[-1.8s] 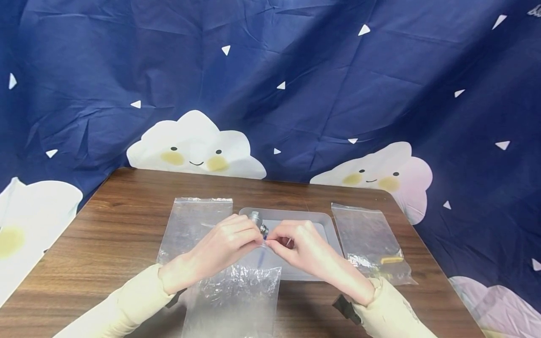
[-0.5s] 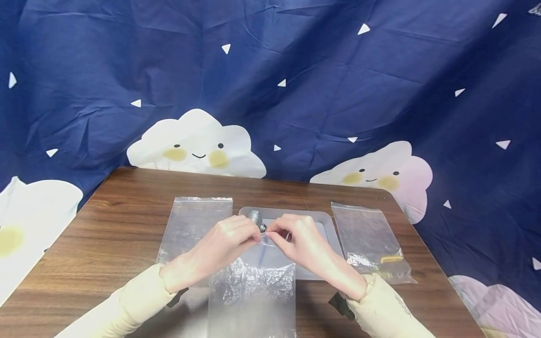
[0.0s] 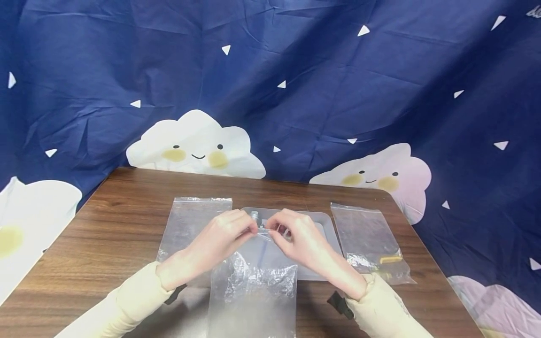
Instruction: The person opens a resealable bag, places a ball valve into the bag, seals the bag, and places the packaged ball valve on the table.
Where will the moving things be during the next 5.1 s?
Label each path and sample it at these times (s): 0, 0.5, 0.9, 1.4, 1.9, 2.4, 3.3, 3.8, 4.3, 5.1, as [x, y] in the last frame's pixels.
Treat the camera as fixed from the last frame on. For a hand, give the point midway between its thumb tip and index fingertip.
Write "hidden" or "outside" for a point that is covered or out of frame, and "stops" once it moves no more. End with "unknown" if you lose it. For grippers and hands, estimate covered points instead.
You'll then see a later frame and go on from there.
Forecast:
clear resealable plastic bag: [253, 289] [259, 288] [263, 288] [265, 285] [267, 284] [255, 280] [243, 288] [247, 283] stops
left hand: [262, 234] [260, 234] [258, 232] [256, 229] [251, 230] [246, 229] [253, 237] [247, 233] [248, 234] [245, 237]
right hand: [274, 231] [274, 230] [272, 233] [276, 231] [282, 224] [285, 235] [277, 246] [283, 243] [284, 240] [281, 218]

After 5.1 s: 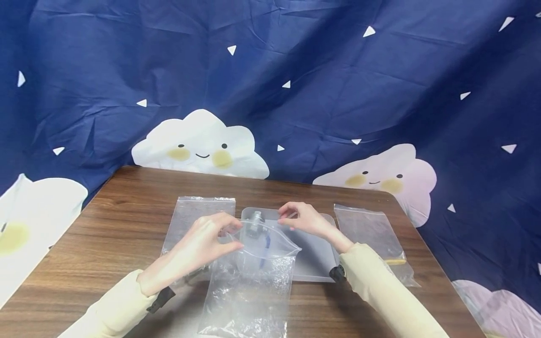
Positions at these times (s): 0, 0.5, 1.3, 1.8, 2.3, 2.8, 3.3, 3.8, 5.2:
clear resealable plastic bag: [250, 282] [249, 282] [249, 283] [250, 282] [251, 283] [254, 285] [255, 285] [262, 286] [262, 289]
steel ball valve with blue handle: [259, 225] [259, 225] [257, 224] [257, 223] [262, 219] [282, 196] [285, 187] [269, 218] [260, 248]
left hand: [248, 237] [247, 236] [248, 237] [249, 237] [250, 238] [253, 239] [254, 237] [256, 237] [260, 247]
right hand: [285, 218] [279, 225] [273, 227] [273, 225] [278, 221] [298, 201] [304, 194] [290, 218] [285, 242]

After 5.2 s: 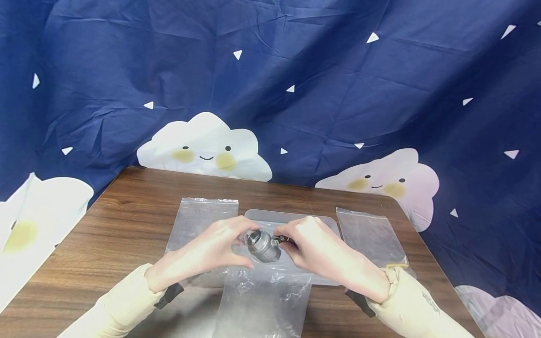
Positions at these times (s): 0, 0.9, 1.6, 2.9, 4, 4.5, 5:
clear resealable plastic bag: [265, 289] [270, 291] [269, 295] [269, 280] [271, 257] stops
steel ball valve with blue handle: [266, 247] [265, 261] [258, 282] [265, 288] stops
left hand: [264, 248] [269, 246] [270, 253] [265, 240] [243, 221] [241, 217] [254, 222]
right hand: [289, 243] [286, 253] [285, 274] [316, 266] [328, 232] [327, 229] [316, 226]

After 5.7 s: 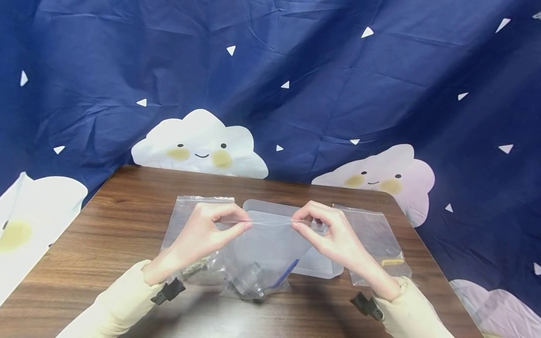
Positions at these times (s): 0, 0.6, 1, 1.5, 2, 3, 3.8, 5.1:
clear resealable plastic bag: [263, 256] [264, 258] [264, 257] [263, 257] [263, 258] [268, 256] [261, 256] [251, 248]
steel ball valve with blue handle: [255, 282] [255, 281] [256, 281] [255, 281] [256, 282] [257, 282] [251, 280] [244, 280]
left hand: [258, 224] [268, 229] [270, 228] [269, 226] [258, 226] [247, 219] [248, 217] [225, 202]
right hand: [300, 223] [291, 226] [288, 224] [281, 228] [294, 232] [324, 235] [299, 264] [280, 260]

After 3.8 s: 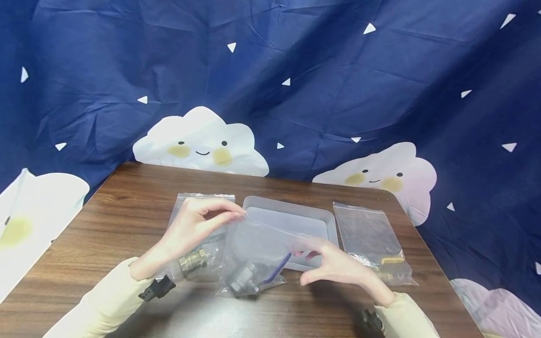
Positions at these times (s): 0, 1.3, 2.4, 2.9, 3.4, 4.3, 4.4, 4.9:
clear resealable plastic bag: [260, 253] [250, 245] [236, 251] [194, 240] [157, 227] [152, 221] [152, 222] [156, 226]
steel ball valve with blue handle: [250, 278] [243, 277] [228, 291] [187, 282] [153, 268] [137, 255] stops
left hand: [248, 215] [225, 200] [208, 201] [161, 184] [127, 172] [137, 166] [142, 169] [156, 177]
right hand: [299, 261] [280, 258] [265, 274] [228, 262] [189, 252] [182, 237] [184, 236] [189, 237]

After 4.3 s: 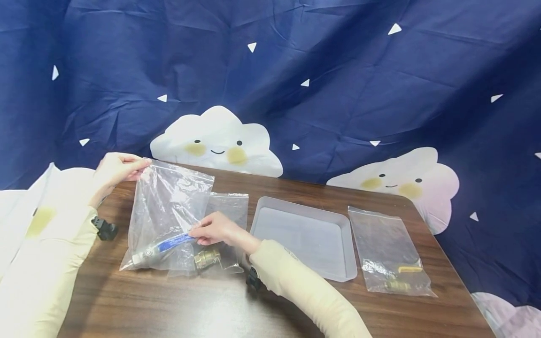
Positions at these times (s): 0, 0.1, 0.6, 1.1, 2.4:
left hand: [156, 163] [160, 167] [173, 175] [172, 182] [168, 180]
right hand: [197, 236] [200, 235] [204, 235] [203, 236] [210, 236]

